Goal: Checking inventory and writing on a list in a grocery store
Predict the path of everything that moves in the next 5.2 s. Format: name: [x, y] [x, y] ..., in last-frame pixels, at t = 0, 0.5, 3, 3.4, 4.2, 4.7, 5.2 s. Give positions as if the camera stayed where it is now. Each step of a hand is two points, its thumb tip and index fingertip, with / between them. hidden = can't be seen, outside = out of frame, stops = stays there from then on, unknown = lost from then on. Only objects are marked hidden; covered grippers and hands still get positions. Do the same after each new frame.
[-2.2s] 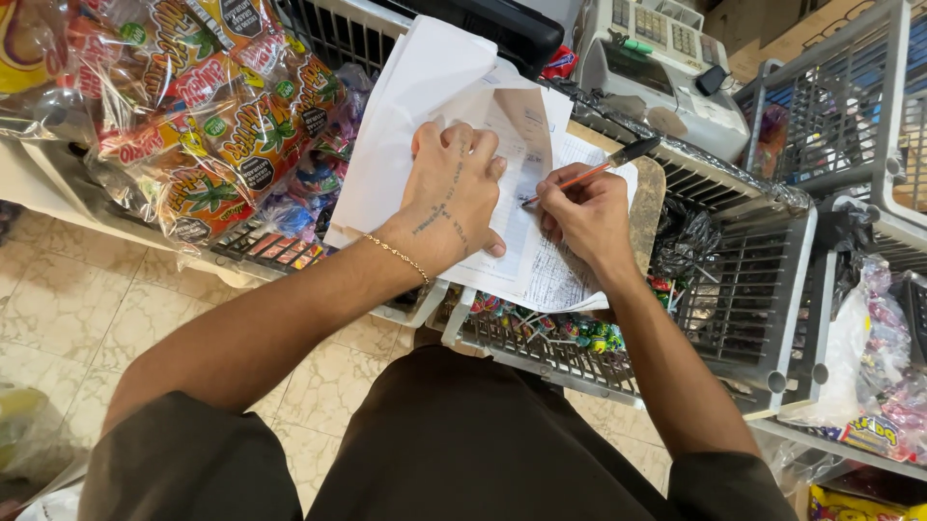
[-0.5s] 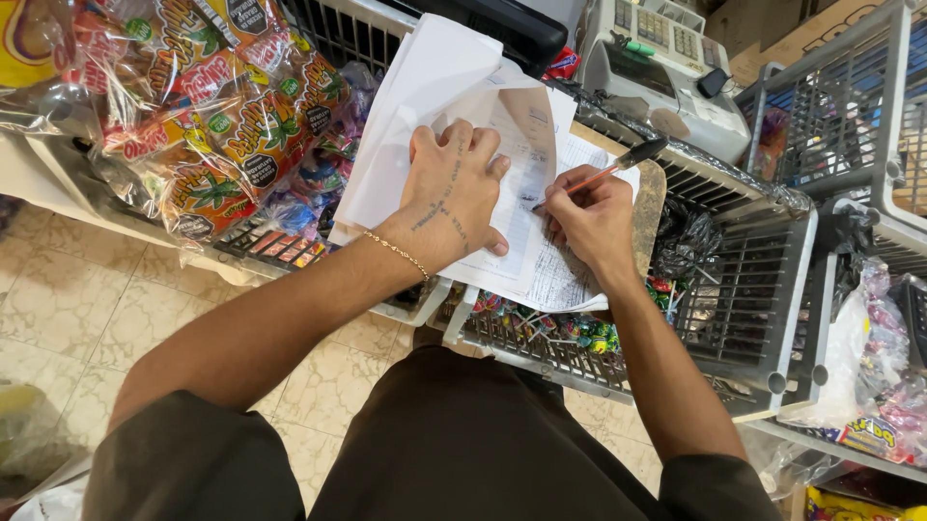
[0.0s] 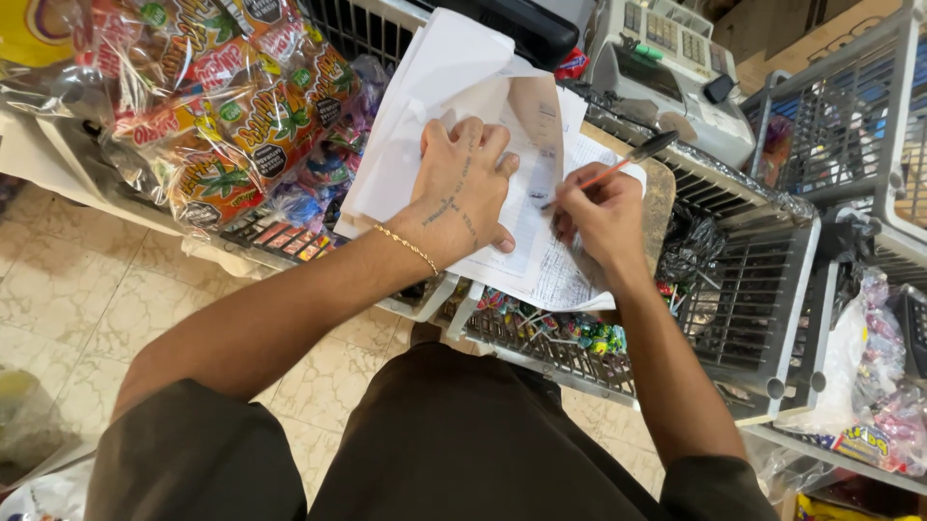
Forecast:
orange pen with black cap: [614, 168] [671, 197] hidden hidden hidden hidden hidden
sheaf of white pages on a clipboard: [472, 162] [496, 164] hidden hidden hidden hidden hidden
left hand: [511, 245]/[506, 162] [537, 360]/[553, 327] outside outside outside outside outside
right hand: [556, 191]/[560, 197] [666, 222]/[650, 241] outside outside outside outside outside

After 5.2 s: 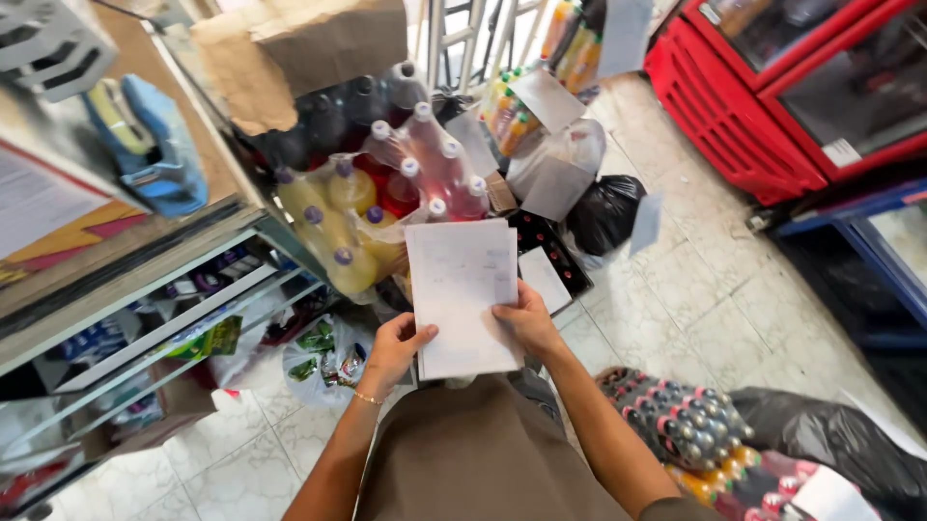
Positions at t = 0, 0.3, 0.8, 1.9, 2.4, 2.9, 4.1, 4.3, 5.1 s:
stack of handwritten invoices: [463, 298] [505, 307] [548, 306] [526, 300] [529, 297] stops
loose handwritten invoice sheet: hidden hidden [460, 283] [341, 265] [346, 273] [338, 266] [333, 281] [334, 282] [273, 325]
left hand: [439, 328]/[433, 324] [460, 320]/[456, 317] [411, 301]/[414, 294] [341, 297]/[331, 280] [335, 301]/[330, 291] [314, 288]/[324, 283] [296, 276]/[327, 276] [298, 273]/[328, 277] [312, 301]/[337, 308]
right hand: [488, 310]/[493, 284] [531, 331]/[538, 309] [552, 328]/[561, 312] [543, 320]/[553, 304] stops

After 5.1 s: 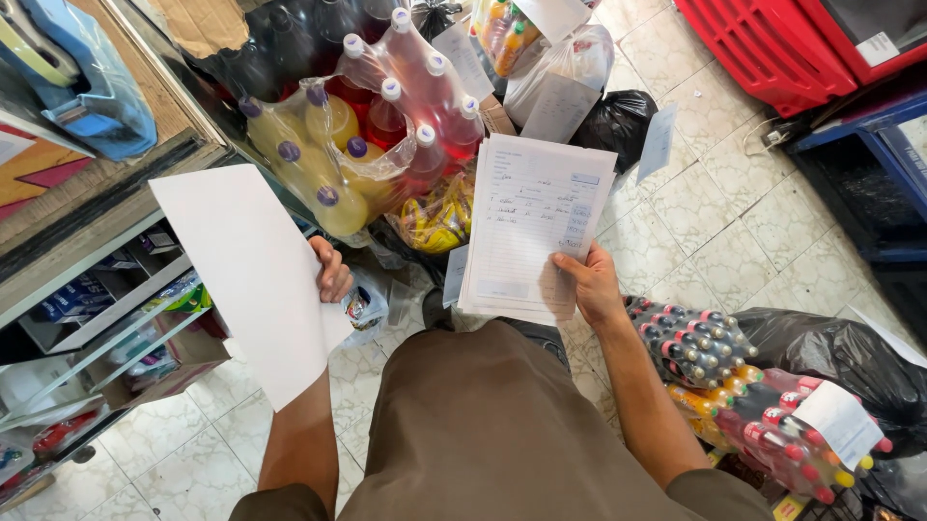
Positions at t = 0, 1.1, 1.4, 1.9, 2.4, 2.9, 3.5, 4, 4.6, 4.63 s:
stack of handwritten invoices: [535, 229] [538, 229] [533, 233] [521, 242] [509, 242] [460, 258] [465, 272] [467, 264] [560, 248] [569, 246]
loose handwritten invoice sheet: [253, 275] [389, 234] [417, 234] [415, 243] [403, 239] hidden hidden hidden hidden hidden
left hand: [293, 247]/[321, 253] [345, 247]/[354, 232] [382, 249]/[383, 238] [391, 247]/[393, 241] [382, 248]/[378, 244] [430, 248]/[430, 248] [426, 255]/[418, 225] [439, 257]/[426, 232] [527, 251]/[527, 251] [535, 250]/[538, 251]
right hand: [551, 252]/[561, 233] [551, 254]/[561, 235] [547, 257]/[556, 240] [540, 261]/[548, 244] [529, 260]/[535, 243] [488, 272]/[491, 256] [511, 226]/[473, 229] [484, 259]/[483, 248] [588, 236]/[576, 221] [596, 234]/[582, 219]

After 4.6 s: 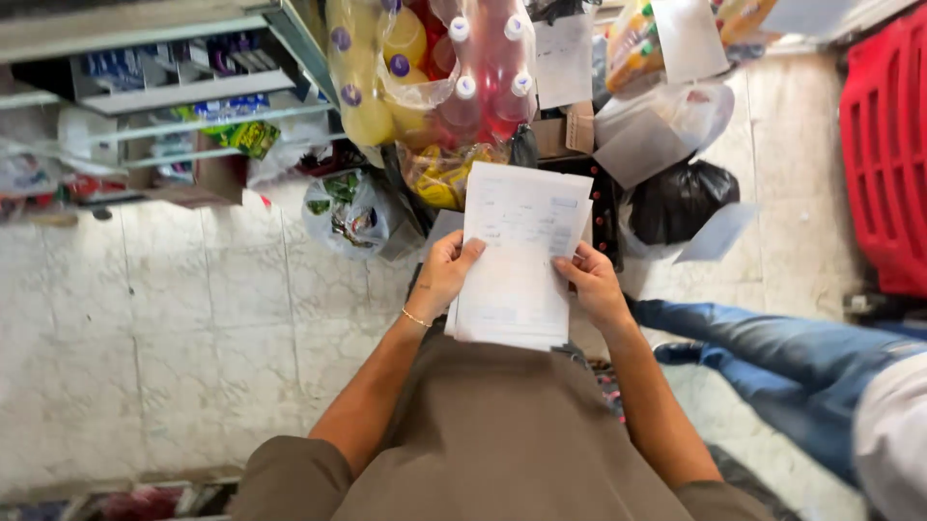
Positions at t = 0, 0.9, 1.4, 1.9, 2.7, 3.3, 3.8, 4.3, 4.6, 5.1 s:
stack of handwritten invoices: [521, 255] [556, 301] [566, 304] [570, 310] [561, 305] [559, 306] [559, 309] [558, 306] [567, 313] [564, 320]
left hand: [487, 238]/[489, 242] [529, 304]/[535, 307] [540, 306]/[540, 303] [545, 311]/[544, 306] [534, 311]/[533, 306] [527, 307]/[529, 312] [523, 309]/[528, 315] [521, 309]/[527, 315] [535, 314]/[537, 320] [538, 319]/[538, 328]
right hand: [553, 259]/[552, 239] [551, 343]/[543, 338] [573, 337]/[562, 326] [575, 342]/[563, 328] [588, 304]/[586, 285] [601, 298]/[594, 282] [603, 291]/[593, 286] [605, 283]/[594, 286] [599, 294]/[593, 299] [582, 326]/[583, 326]

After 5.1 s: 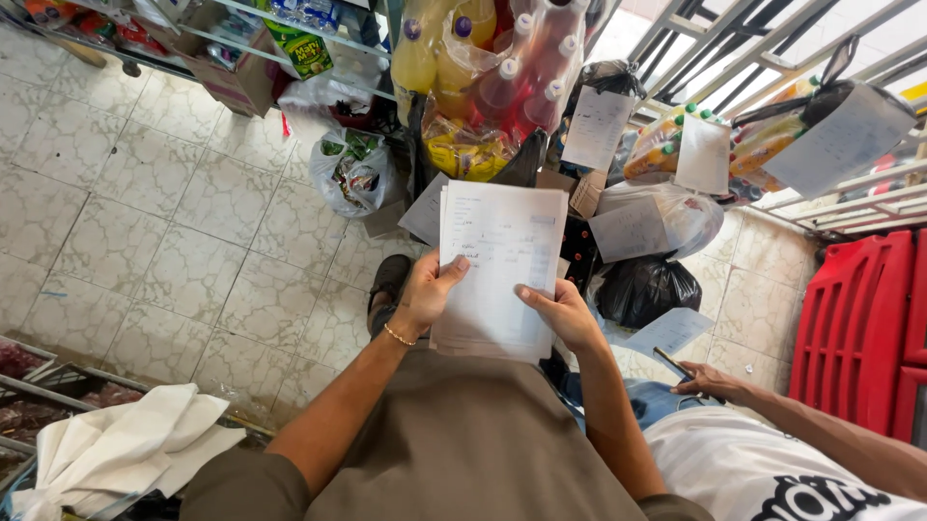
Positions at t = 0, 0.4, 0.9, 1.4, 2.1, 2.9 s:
stack of handwritten invoices: [500, 269] [470, 241] [433, 123] [465, 44] [471, 17] [467, 11]
left hand: [478, 250]/[474, 261] [436, 255]/[435, 255] [376, 166]/[380, 165] [386, 82]/[392, 82] [413, 55]/[423, 44] [398, 42]/[408, 31]
right hand: [514, 286]/[514, 289] [488, 252]/[487, 258] [458, 142]/[459, 135] [460, 114]/[467, 109] [472, 69]/[478, 62] [484, 81]/[499, 75]

